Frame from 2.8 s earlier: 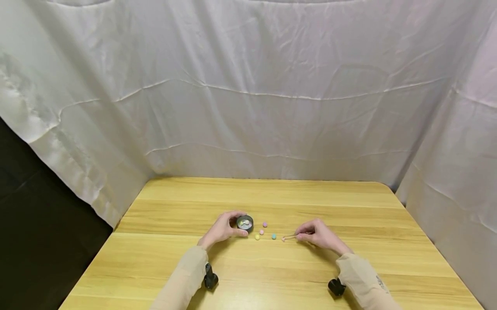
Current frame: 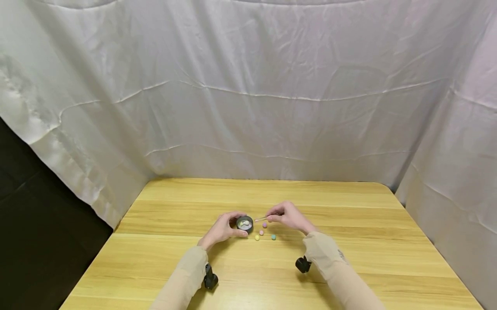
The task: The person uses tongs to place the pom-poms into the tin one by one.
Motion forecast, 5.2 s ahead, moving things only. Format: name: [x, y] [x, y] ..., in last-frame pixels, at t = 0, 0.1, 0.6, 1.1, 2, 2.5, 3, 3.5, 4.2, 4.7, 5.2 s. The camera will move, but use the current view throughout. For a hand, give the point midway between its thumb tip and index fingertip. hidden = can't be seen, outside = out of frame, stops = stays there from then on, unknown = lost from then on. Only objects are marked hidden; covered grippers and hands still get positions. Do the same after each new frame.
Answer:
small metal tongs: [266, 217] [265, 217] [261, 216] [260, 217] [286, 231] [286, 233] [285, 234] [284, 234] [284, 234] [282, 232] [279, 228]
right hand: [268, 218] [266, 218] [261, 218] [260, 218] [288, 232] [288, 235] [287, 236] [286, 236] [285, 235] [284, 233] [281, 229]

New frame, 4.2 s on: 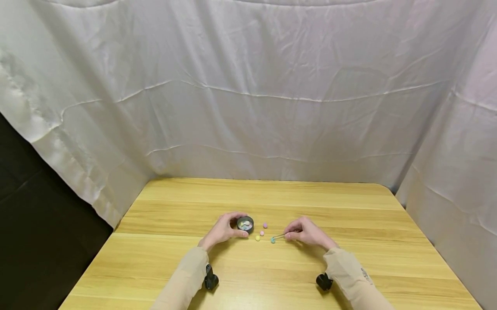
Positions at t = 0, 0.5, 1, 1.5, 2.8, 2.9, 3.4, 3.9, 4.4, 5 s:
small metal tongs: [285, 234] [283, 232] [280, 229] [275, 226] [263, 220] [263, 220] [263, 220] [261, 220] [266, 218] [278, 221]
teal pom-pom: [273, 240] [271, 237] [268, 233] [262, 229] [250, 222] stops
right hand: [286, 236] [285, 234] [282, 230] [277, 228] [264, 221] [264, 221] [264, 220] [262, 221] [268, 219] [280, 222]

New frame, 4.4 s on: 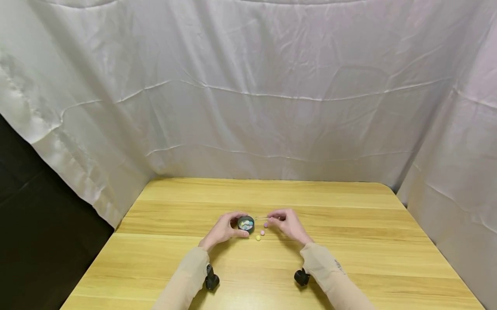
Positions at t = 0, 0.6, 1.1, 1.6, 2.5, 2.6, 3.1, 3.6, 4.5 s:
small metal tongs: [266, 218] [278, 221] [278, 222] [278, 224] [278, 223] [278, 223] [277, 220] [273, 219] [264, 219]
purple pom-pom: [266, 225] [266, 225] [266, 225] [265, 226] [265, 226] [265, 226] [264, 221] [260, 220] [251, 221]
right hand: [268, 219] [281, 222] [280, 224] [279, 225] [279, 225] [279, 224] [278, 221] [275, 220] [265, 220]

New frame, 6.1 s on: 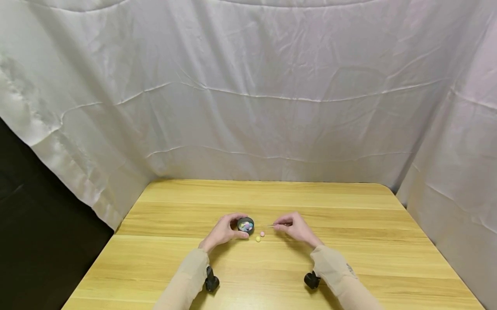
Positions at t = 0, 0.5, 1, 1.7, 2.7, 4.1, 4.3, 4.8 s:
small metal tongs: [274, 225] [275, 230] [275, 230] [274, 230] [273, 225] [264, 219] stops
pink pom-pom: [262, 233] [262, 233] [262, 234] [262, 234] [261, 228] [251, 222] stops
right hand: [275, 226] [276, 231] [276, 231] [274, 231] [275, 226] [265, 221] stops

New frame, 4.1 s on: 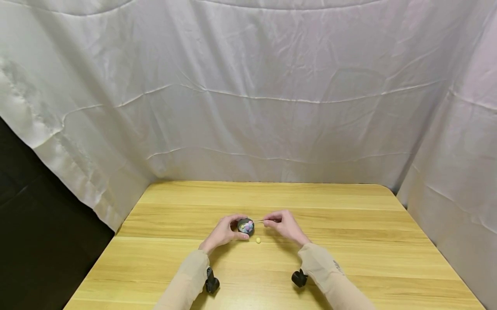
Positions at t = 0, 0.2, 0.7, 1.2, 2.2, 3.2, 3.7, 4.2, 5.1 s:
small metal tongs: [264, 220] [262, 220] [261, 220] [269, 224] [270, 234] [269, 234] [269, 234] [269, 231] [267, 226]
yellow pom-pom: [258, 240] [258, 240] [258, 240] [258, 240] [258, 240] [257, 240] [257, 240] [256, 237] [254, 230]
right hand: [265, 222] [263, 221] [261, 221] [269, 225] [271, 235] [270, 235] [270, 235] [270, 233] [269, 227]

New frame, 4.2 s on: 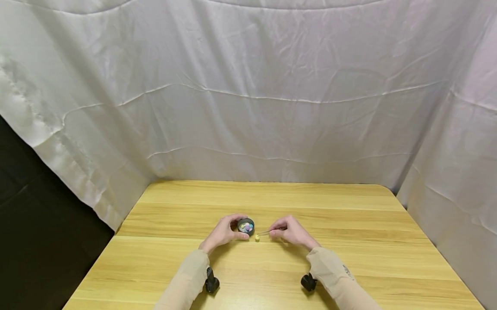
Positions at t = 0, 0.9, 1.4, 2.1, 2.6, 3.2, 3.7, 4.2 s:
small metal tongs: [269, 231] [267, 226] [266, 223] [262, 221] [261, 221] [277, 221] [294, 222] [303, 225]
yellow pom-pom: [256, 237] [254, 230] [252, 225] [249, 222] stops
right hand: [270, 233] [269, 227] [267, 224] [263, 221] [263, 222] [278, 222] [295, 224] [306, 227]

